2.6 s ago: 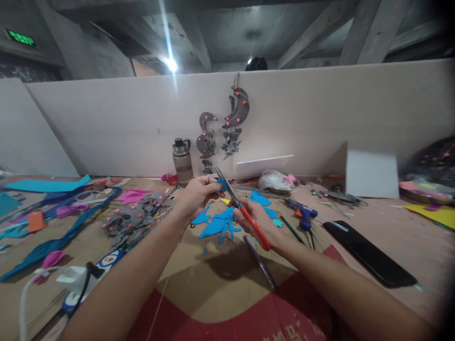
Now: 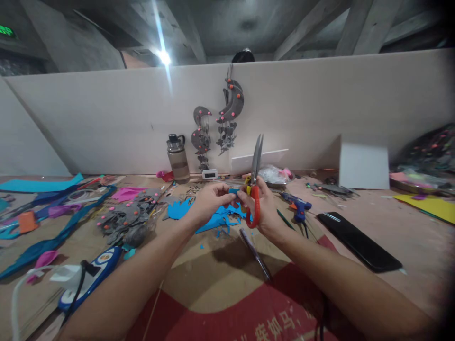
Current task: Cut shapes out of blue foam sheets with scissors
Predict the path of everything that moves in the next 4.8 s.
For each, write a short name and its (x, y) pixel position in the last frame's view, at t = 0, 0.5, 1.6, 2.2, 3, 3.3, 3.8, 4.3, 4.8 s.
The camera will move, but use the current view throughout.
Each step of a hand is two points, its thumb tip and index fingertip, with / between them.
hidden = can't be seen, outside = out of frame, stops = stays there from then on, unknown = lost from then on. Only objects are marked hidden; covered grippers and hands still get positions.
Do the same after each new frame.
scissors with red and yellow handles: (254, 186) (254, 184) (236, 201) stops
small blue foam piece: (233, 192) (233, 188) (219, 177) (219, 178) (220, 178) (219, 177) (217, 177) stops
left hand: (238, 196)/(234, 198) (237, 189)/(233, 193) (220, 178)/(217, 180) (221, 178)/(217, 181) (220, 178)/(217, 181) (220, 178)/(216, 180) (219, 178)/(216, 179) (220, 177)/(217, 179) (219, 176)/(214, 181)
right hand: (236, 191)/(244, 180) (238, 186)/(246, 178) (224, 206)/(222, 199) (224, 206)/(222, 197) (224, 205)/(223, 199) (224, 205)/(223, 200) (223, 206)/(225, 204) (223, 206)/(227, 205) (223, 206)/(227, 207)

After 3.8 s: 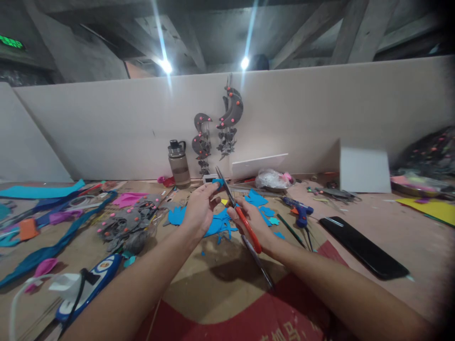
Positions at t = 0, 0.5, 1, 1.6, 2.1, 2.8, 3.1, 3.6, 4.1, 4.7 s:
scissors with red and yellow handles: (237, 207) (236, 207) (235, 208) (233, 210) (239, 202) (240, 200) (251, 193) (255, 194) (241, 199) (236, 206)
small blue foam piece: (218, 182) (216, 181) (215, 182) (215, 184) (216, 192) (228, 204) (235, 197) (237, 195) (220, 181) (219, 181)
left hand: (220, 183)/(217, 184) (221, 182)/(218, 185) (220, 182)/(215, 186) (218, 186)/(214, 188) (219, 192)/(212, 196) (230, 211)/(230, 212) (239, 202)/(234, 201) (240, 195)/(235, 200) (222, 183)/(218, 187) (219, 183)/(215, 188)
right hand: (224, 211)/(226, 209) (224, 211)/(229, 211) (224, 212)/(228, 212) (221, 214)/(228, 217) (226, 205)/(231, 201) (227, 209)/(233, 193) (236, 200)/(247, 188) (239, 197)/(248, 191) (230, 201)/(232, 202) (224, 211)/(232, 214)

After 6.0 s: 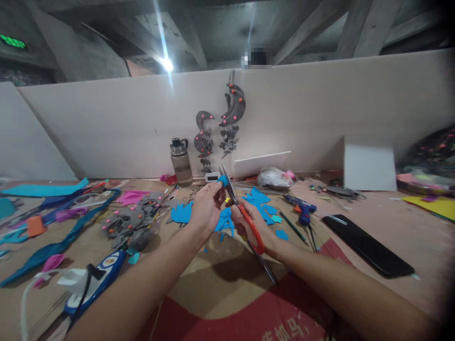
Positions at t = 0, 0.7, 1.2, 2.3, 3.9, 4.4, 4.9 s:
scissors with red and yellow handles: (239, 206) (239, 205) (238, 206) (256, 196) (252, 195) (239, 204) (238, 204)
small blue foam piece: (223, 180) (221, 180) (221, 180) (234, 194) (230, 192) (222, 180) (224, 185)
left hand: (222, 183)/(219, 186) (222, 181)/(216, 186) (222, 182)/(217, 188) (235, 194)/(232, 200) (234, 193)/(227, 196) (221, 183)/(219, 184) (226, 187)/(221, 189)
right hand: (228, 212)/(236, 213) (229, 208)/(231, 211) (227, 208)/(230, 209) (238, 197)/(247, 190) (237, 195)/(239, 189) (231, 207)/(227, 206) (231, 207)/(229, 211)

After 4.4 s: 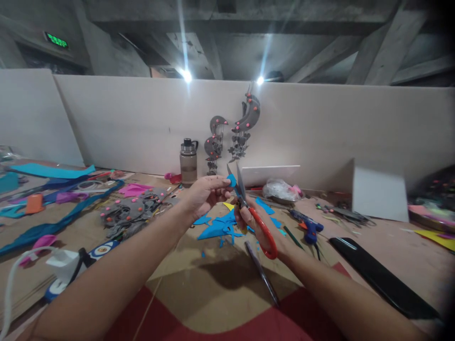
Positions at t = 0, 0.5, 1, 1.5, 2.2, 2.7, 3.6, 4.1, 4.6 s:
small blue foam piece: (232, 180) (234, 185) (233, 184) (232, 185) (237, 186) (238, 189) (237, 187) (235, 187) (232, 188)
left hand: (231, 183)/(229, 184) (236, 187)/(230, 190) (235, 186)/(227, 188) (235, 186)/(227, 190) (239, 188)/(235, 192) (239, 190)/(236, 193) (239, 188)/(235, 192) (237, 188)/(233, 191) (233, 189)/(230, 191)
right hand: (239, 208)/(233, 208) (239, 209)/(235, 213) (239, 209)/(238, 218) (241, 210)/(239, 218) (241, 206)/(239, 214) (236, 209)/(240, 218) (237, 208)/(238, 213) (234, 211)/(239, 213) (233, 211)/(235, 211)

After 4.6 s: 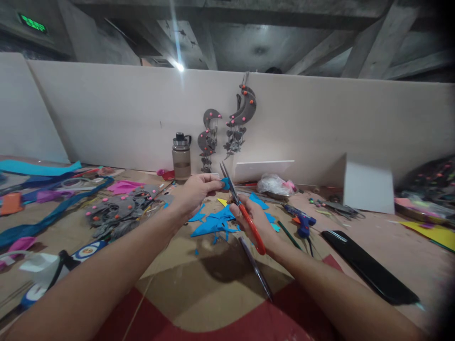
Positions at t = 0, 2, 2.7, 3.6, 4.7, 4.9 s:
scissors with red and yellow handles: (240, 205) (239, 206) (234, 209) (198, 278) stops
small blue foam piece: (225, 184) (222, 185) (213, 192) (231, 189) (232, 205) (231, 206)
left hand: (227, 184)/(223, 187) (223, 187)/(220, 188) (213, 191)/(208, 191) (233, 191)/(227, 193) (236, 207)/(231, 206) (234, 208)/(230, 210)
right hand: (226, 207)/(229, 207) (229, 209)/(232, 216) (224, 210)/(229, 220) (233, 197)/(232, 195) (231, 206)/(235, 208) (229, 208)/(233, 208)

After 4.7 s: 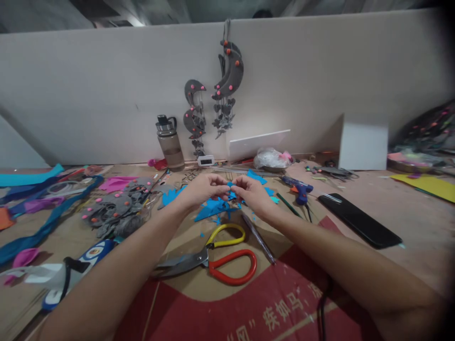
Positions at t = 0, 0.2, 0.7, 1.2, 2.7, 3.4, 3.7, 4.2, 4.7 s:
small blue foam piece: (230, 187) (229, 188) (207, 187) (208, 188) (203, 183) (207, 177) (223, 181) (246, 177) (267, 186)
left hand: (234, 189)/(229, 188) (233, 189)/(228, 192) (209, 187)/(205, 191) (211, 189)/(207, 190) (203, 184)/(201, 184) (208, 178)/(205, 179) (221, 183)/(219, 182) (219, 179)/(218, 181) (202, 181)/(202, 182)
right hand: (229, 187)/(233, 189) (227, 190)/(231, 190) (214, 227)/(212, 228) (214, 226)/(213, 227) (213, 226)/(212, 227) (215, 217)/(213, 215) (229, 187)/(229, 180) (249, 178)/(247, 177) (269, 185)/(266, 184)

